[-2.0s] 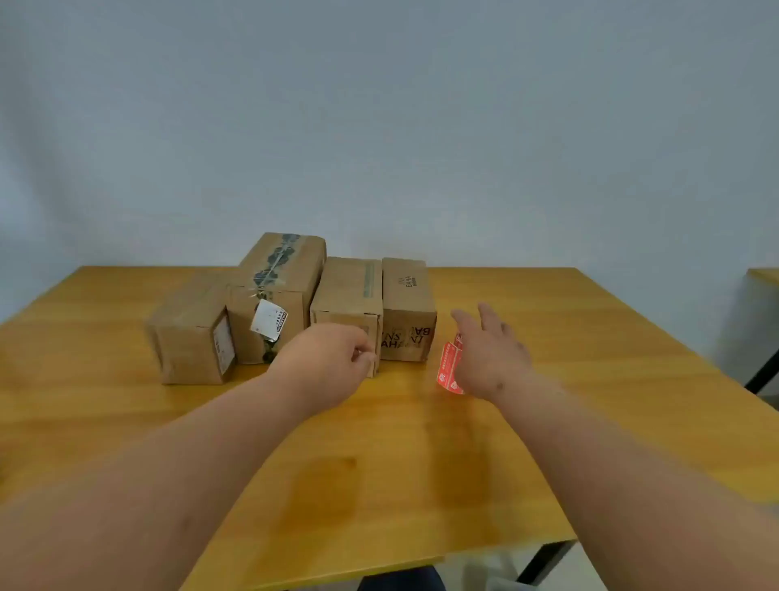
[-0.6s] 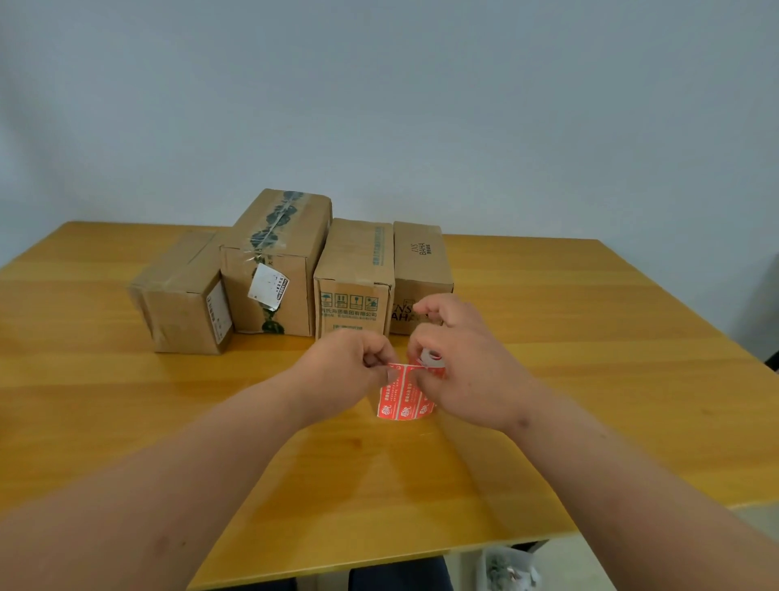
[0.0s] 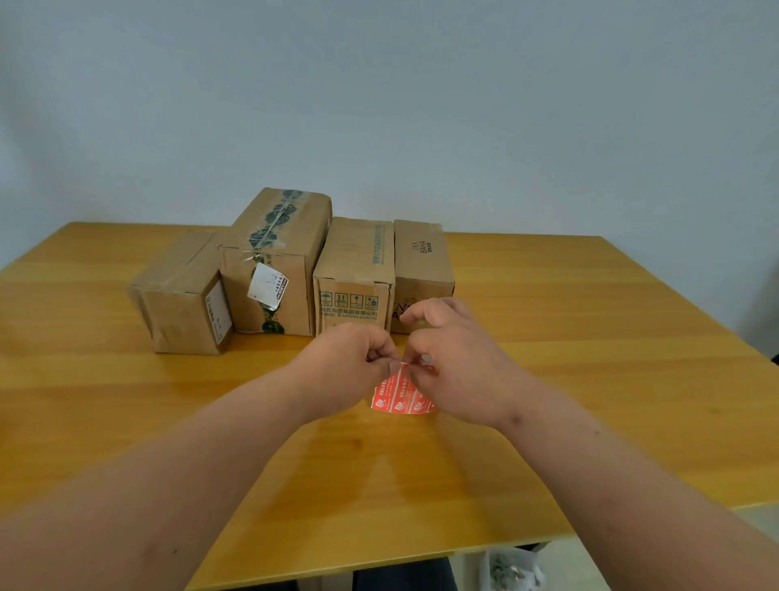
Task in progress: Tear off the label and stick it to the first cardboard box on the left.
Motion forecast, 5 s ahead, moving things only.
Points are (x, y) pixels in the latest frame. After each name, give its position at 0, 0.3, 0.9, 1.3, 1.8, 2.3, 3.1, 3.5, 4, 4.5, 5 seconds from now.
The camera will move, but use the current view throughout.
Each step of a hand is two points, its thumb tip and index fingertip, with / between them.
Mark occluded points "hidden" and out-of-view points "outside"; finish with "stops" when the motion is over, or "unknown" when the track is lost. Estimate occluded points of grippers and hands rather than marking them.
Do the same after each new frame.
left hand: (398, 360)/(400, 370) (400, 356)/(402, 371) (398, 357)/(401, 370) (407, 347)/(401, 367) (402, 353)/(394, 373) (401, 348)/(397, 365) (394, 354)/(391, 368) (399, 359)/(400, 352) (389, 359)/(391, 364) (396, 347)/(393, 353) (392, 352)/(390, 358)
right hand: (407, 365)/(407, 366) (407, 365)/(408, 366) (412, 367)/(414, 375) (402, 374)/(411, 374) (398, 373)/(419, 379) (393, 383)/(405, 375) (396, 377)/(404, 375) (393, 382)/(403, 378) (393, 370)/(395, 366) (388, 380)/(412, 373) (394, 374)/(401, 373)

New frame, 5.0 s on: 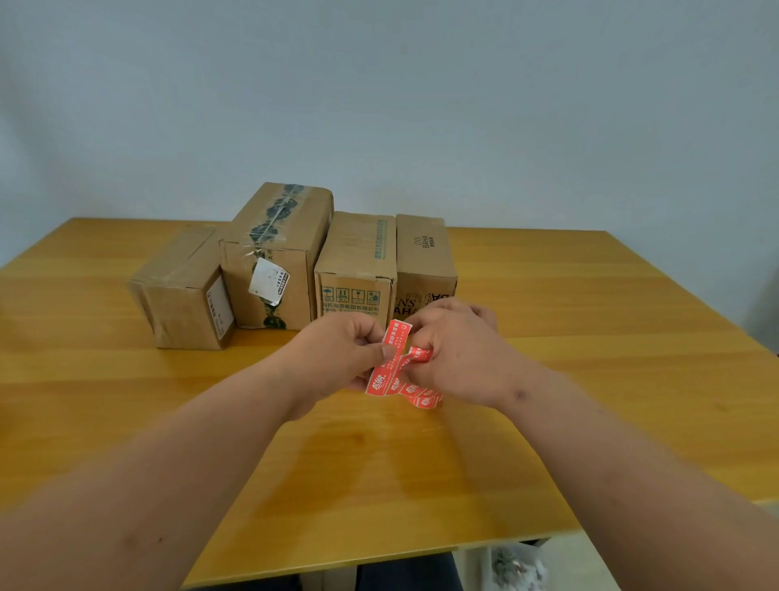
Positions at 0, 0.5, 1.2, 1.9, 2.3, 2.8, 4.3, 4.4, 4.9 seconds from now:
single red label: (388, 357) (390, 350) (389, 348) (386, 345) (393, 348) (376, 339) (361, 341) stops
left hand: (393, 348)/(392, 353) (396, 338)/(394, 346) (393, 344)/(392, 345) (394, 356)/(389, 346) (390, 368)/(388, 356) (380, 350)/(379, 344) (363, 359)/(364, 353) stops
right hand: (396, 370)/(403, 369) (387, 377)/(408, 371) (389, 374)/(397, 365) (392, 367)/(400, 366) (392, 373)/(398, 367) (393, 370)/(399, 366) (415, 344)/(419, 331) (401, 353)/(412, 336) (378, 361)/(402, 313)

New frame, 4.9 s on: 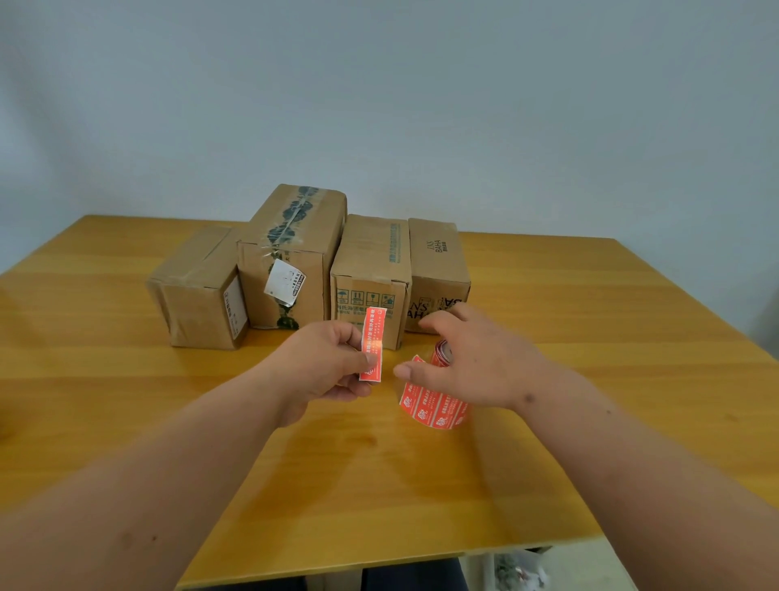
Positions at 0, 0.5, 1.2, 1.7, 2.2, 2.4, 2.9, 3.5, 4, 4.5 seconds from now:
roll of red labels: (437, 392) (433, 355) stops
single red label: (372, 345) (373, 353) (331, 390) (330, 388) (332, 391) (331, 389) (332, 391) (326, 393) (326, 333) (271, 289)
white label backing paper: hidden hidden hidden hidden hidden hidden hidden hidden (364, 351) (368, 367)
left hand: (378, 361)/(378, 354) (382, 368)/(381, 366) (343, 352)/(347, 350) (347, 353)/(348, 343) (352, 354)/(352, 346) (352, 354)/(353, 347) (355, 357)/(355, 355) (372, 346)/(367, 354) (302, 309)/(307, 316) (247, 278)/(257, 281)
right hand: (395, 364)/(417, 317) (381, 320)/(385, 343) (353, 346)/(352, 365) (359, 354)/(353, 373) (360, 355)/(354, 370) (364, 361)/(353, 370) (367, 361)/(353, 371) (365, 348)/(360, 372) (381, 361)/(381, 374) (371, 358)/(377, 376)

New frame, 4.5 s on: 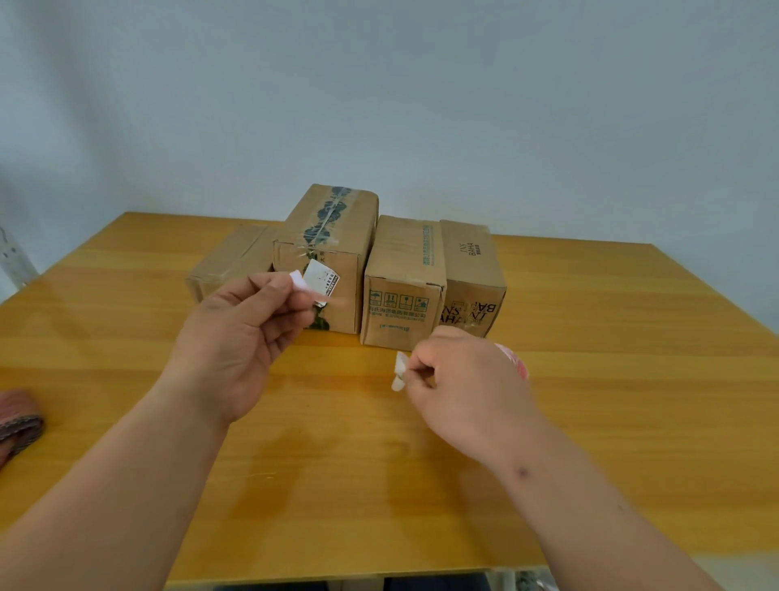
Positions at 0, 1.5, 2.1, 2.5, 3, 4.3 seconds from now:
single red label: (310, 290) (384, 325) (330, 363) (289, 382) (317, 348) (319, 337)
small cardboard box with white shipping label: (234, 267) (234, 267) (226, 285) (150, 355) (281, 433) (322, 397)
left hand: (287, 279)/(298, 282) (295, 317)/(305, 305) (256, 294)/(204, 262) (156, 374)/(107, 322) (255, 452)/(262, 393) (290, 324)/(284, 341)
right hand: (409, 363)/(414, 381) (413, 291)/(404, 284) (345, 329)/(340, 325) (311, 337)/(300, 339) (355, 318)/(352, 312) (350, 318)/(363, 294)

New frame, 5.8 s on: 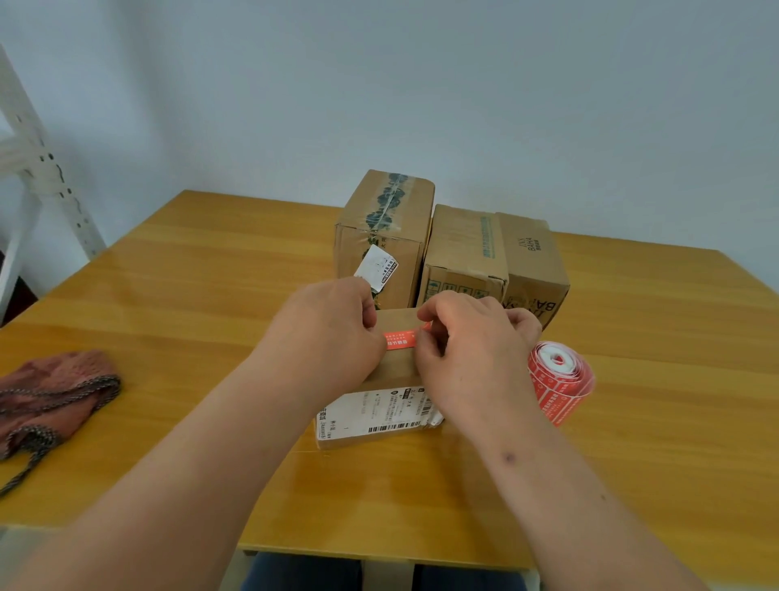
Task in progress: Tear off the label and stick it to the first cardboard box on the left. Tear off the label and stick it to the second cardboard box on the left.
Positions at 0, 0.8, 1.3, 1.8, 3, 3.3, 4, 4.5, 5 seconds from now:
small cardboard box with white shipping label: (383, 380) (383, 380) (383, 380) (383, 380) (364, 375) (366, 398) (357, 343) stops
left hand: (373, 322)/(374, 324) (349, 318)/(362, 309) (374, 316)/(369, 302) (336, 333)/(364, 307) (349, 318)/(337, 320) (342, 403)/(349, 315) (319, 283)/(310, 255) (505, 360)/(524, 329) (523, 378)/(525, 379)
right hand: (425, 330)/(419, 321) (434, 316)/(426, 297) (431, 305)/(426, 300) (435, 325)/(423, 307) (421, 354)/(422, 325) (446, 306)/(414, 358) (488, 326)/(485, 324) (521, 388)/(516, 371) (545, 393)/(542, 381)

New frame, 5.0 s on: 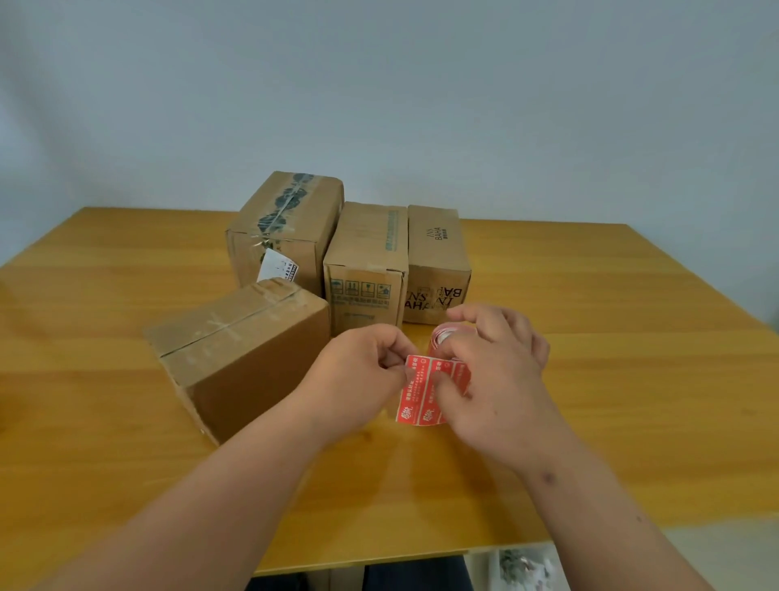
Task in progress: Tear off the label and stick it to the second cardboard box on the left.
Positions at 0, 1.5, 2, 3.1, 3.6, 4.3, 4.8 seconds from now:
left hand: (419, 366)/(420, 368) (418, 360)/(420, 381) (430, 351)/(434, 367) (429, 350)/(426, 371) (427, 348)/(421, 370) (426, 348)/(420, 369) (432, 357)/(430, 368)
right hand: (438, 379)/(436, 368) (432, 376)/(439, 384) (426, 382)/(438, 378) (421, 387)/(435, 372) (422, 383)/(439, 379) (419, 378)/(424, 371) (413, 378)/(422, 368)

